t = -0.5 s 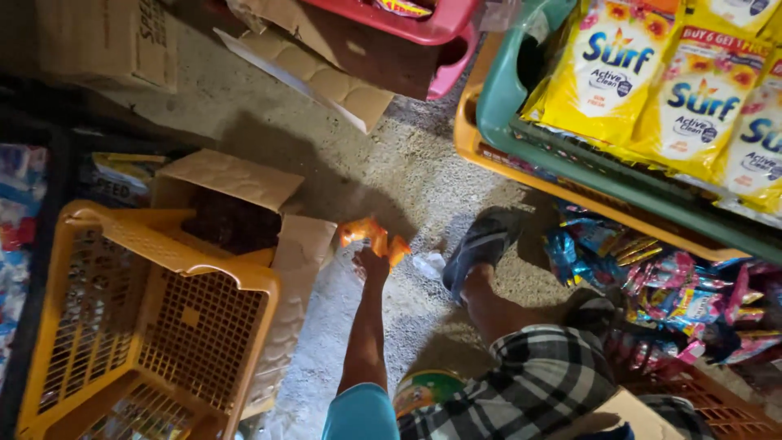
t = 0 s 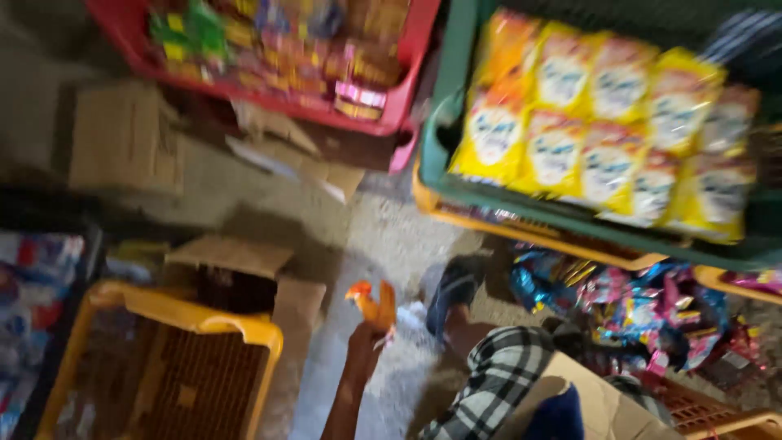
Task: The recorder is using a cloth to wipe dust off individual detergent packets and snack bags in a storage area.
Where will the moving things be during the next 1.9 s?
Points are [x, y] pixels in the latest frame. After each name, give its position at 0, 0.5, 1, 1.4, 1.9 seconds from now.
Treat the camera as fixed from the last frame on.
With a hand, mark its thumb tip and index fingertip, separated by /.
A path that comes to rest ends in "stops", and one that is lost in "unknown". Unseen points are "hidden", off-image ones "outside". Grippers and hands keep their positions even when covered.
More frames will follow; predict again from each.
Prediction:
orange detergent packet strip: [376, 306] outside outside outside outside
dark blue cloth: [556, 417] [556, 417] outside outside outside
left hand: [375, 324]/[379, 325] outside outside outside outside

